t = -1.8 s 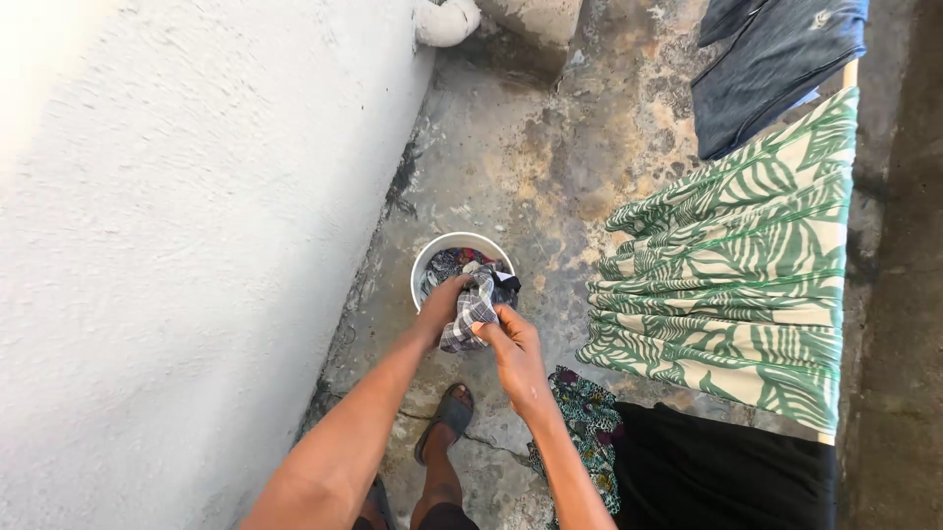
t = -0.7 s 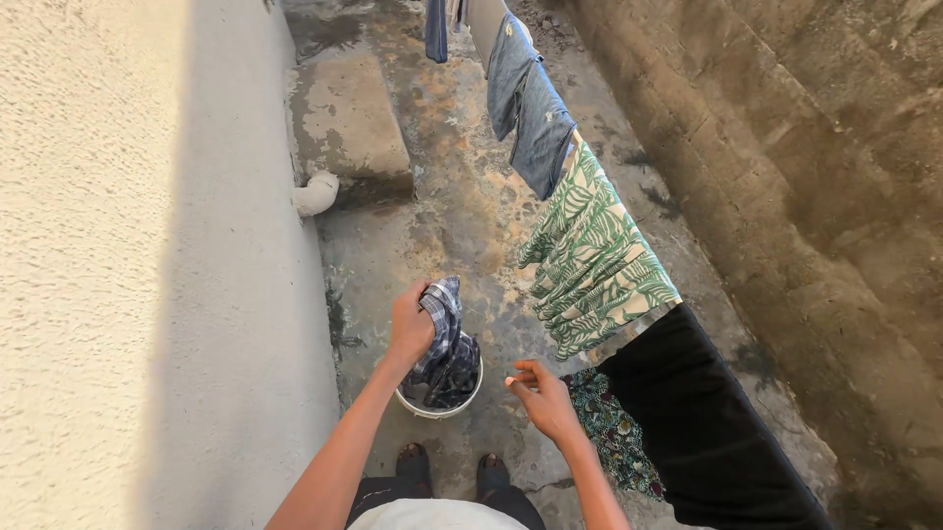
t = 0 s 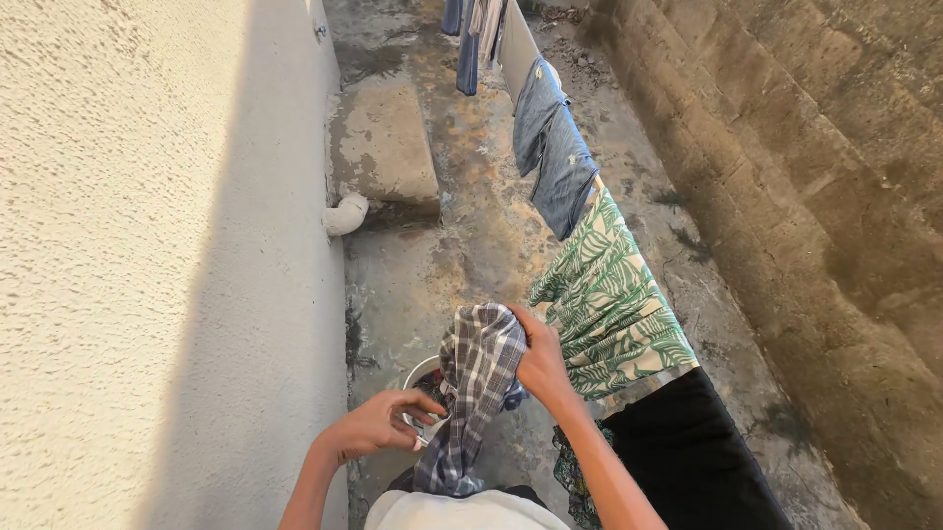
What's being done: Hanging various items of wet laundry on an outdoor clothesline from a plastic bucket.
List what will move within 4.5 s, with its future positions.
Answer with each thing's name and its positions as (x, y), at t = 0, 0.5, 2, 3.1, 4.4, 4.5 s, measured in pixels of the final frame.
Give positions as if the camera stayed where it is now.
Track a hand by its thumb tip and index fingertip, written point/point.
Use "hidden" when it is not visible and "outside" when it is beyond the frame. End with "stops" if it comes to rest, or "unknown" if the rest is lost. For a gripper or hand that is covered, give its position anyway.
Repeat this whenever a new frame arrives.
grey plaid trousers: (474, 383) (455, 392) (458, 427) outside hidden hidden
left hand: (413, 461)/(441, 426) (454, 298)/(452, 292) (355, 324)/(372, 328) outside unknown
right hand: (490, 342)/(498, 313) (480, 461)/(440, 432) (523, 434)/(527, 405) outside unknown

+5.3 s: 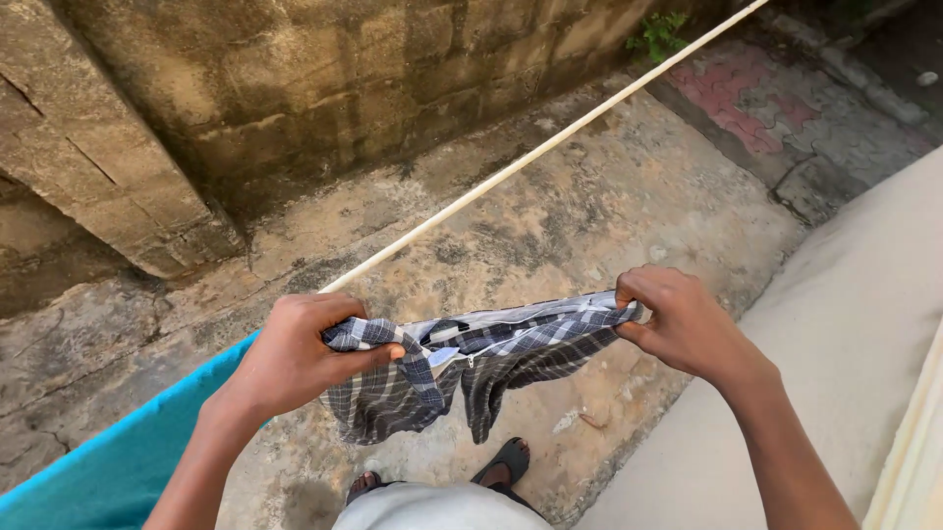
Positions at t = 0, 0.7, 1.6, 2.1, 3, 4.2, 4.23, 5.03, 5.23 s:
grey plaid trousers: (469, 361) (591, 267) (528, 230) (513, 260) (500, 257) (564, 232) (566, 231) (547, 212) (547, 212)
left hand: (396, 356)/(357, 334) (495, 243)/(440, 261) (393, 152)/(349, 184) (403, 229)/(355, 216) (445, 175)/(417, 176) (449, 295)/(444, 330) (448, 295)/(443, 329) (509, 337)/(468, 338) (480, 396)/(438, 401)
right hand: (618, 330)/(629, 304) (690, 158)/(689, 143) (605, 67)/(615, 50) (581, 95)/(568, 74) (590, 180)/(587, 172) (592, 104)/(607, 93) (593, 102)/(608, 91) (571, 249)/(546, 247) (529, 293)/(504, 284)

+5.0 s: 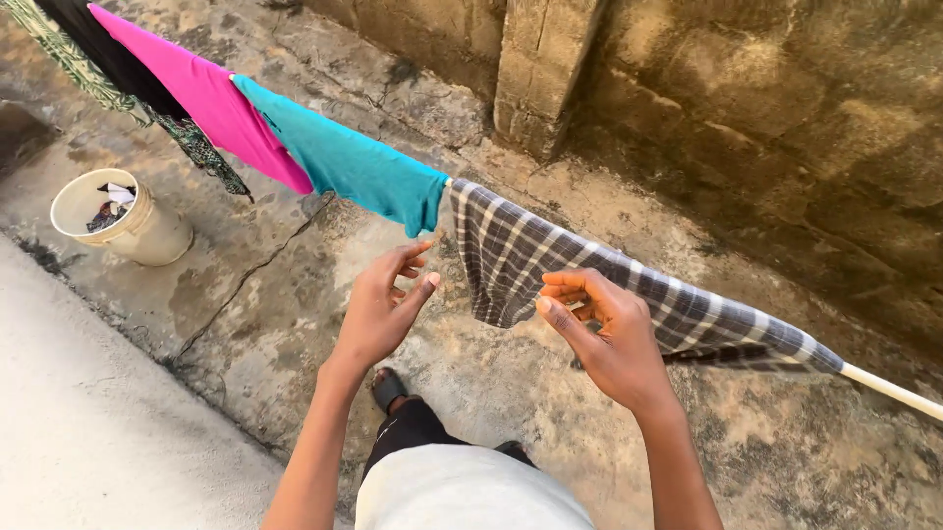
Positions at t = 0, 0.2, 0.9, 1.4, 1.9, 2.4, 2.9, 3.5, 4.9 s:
cream polo shirt with plaid collar: hidden hidden hidden hidden hidden (123, 220) (123, 220) (123, 220) (102, 209)
left hand: (433, 282)/(423, 246) (364, 262)/(351, 227) outside outside outside outside outside (21, 182)/(23, 181) (71, 210)/(72, 209)
right hand: (543, 308)/(542, 287) (464, 267)/(470, 244) outside unknown

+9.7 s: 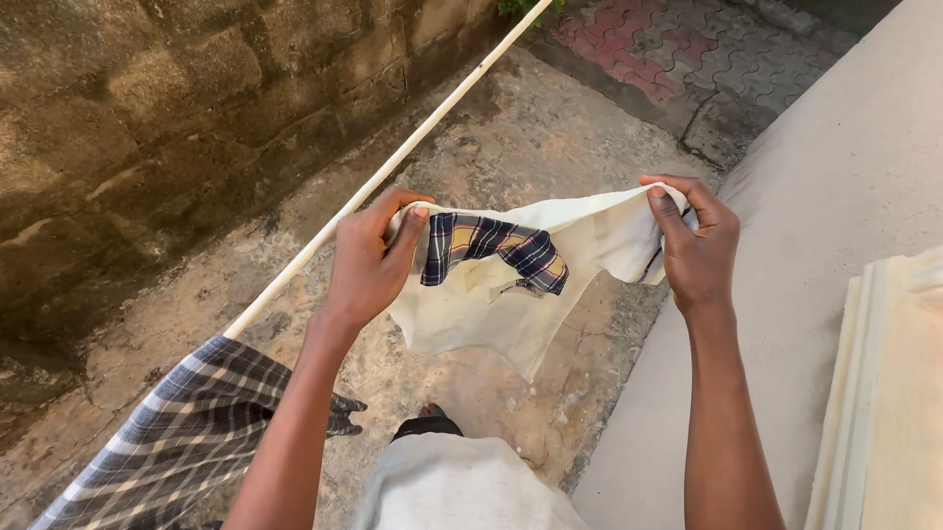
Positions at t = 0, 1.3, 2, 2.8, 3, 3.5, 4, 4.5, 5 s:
cream polo shirt with plaid collar: (513, 280) (579, 195) (497, 179) (500, 197) (518, 197) (525, 206) (509, 209) stops
left hand: (428, 206)/(431, 201) (478, 225)/(463, 227) (380, 148)/(353, 125) (407, 278)/(398, 289) (399, 269)/(392, 283) (392, 289)/(375, 294) (491, 320)/(462, 320) outside outside
right hand: (656, 186)/(649, 179) (615, 43)/(608, 38) (497, 10)/outside (555, 113)/(549, 113) (567, 99)/(566, 99) (576, 91)/(575, 70) (538, 226)/(517, 206) (482, 425)/(438, 421) outside

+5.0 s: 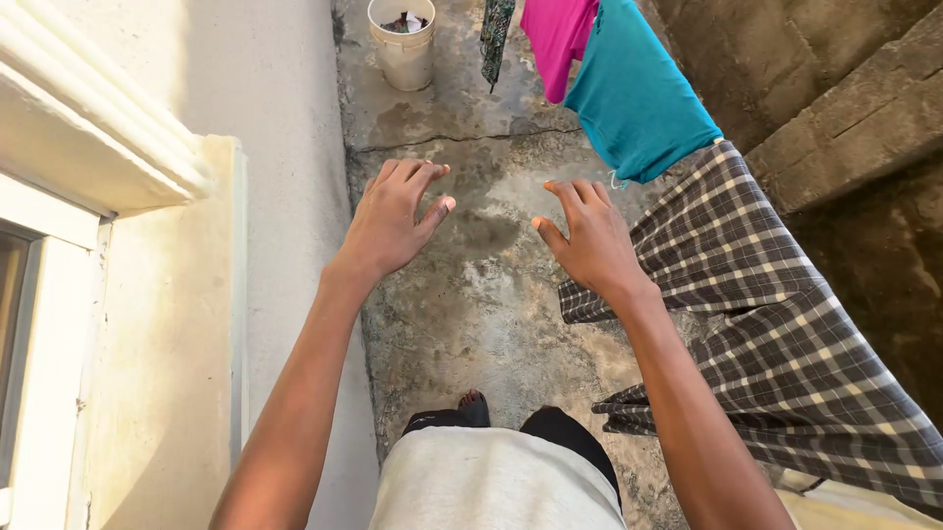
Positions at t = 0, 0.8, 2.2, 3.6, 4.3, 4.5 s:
black-and-white patterned cloth: hidden (382, 27) (382, 27) (382, 27) (383, 46) (385, 49)
left hand: (454, 195)/(447, 163) outside outside outside outside outside
right hand: (538, 221)/(550, 182) (462, 7)/outside outside (384, 3)/outside (379, 26)/(378, 16) (382, 29)/(383, 22)

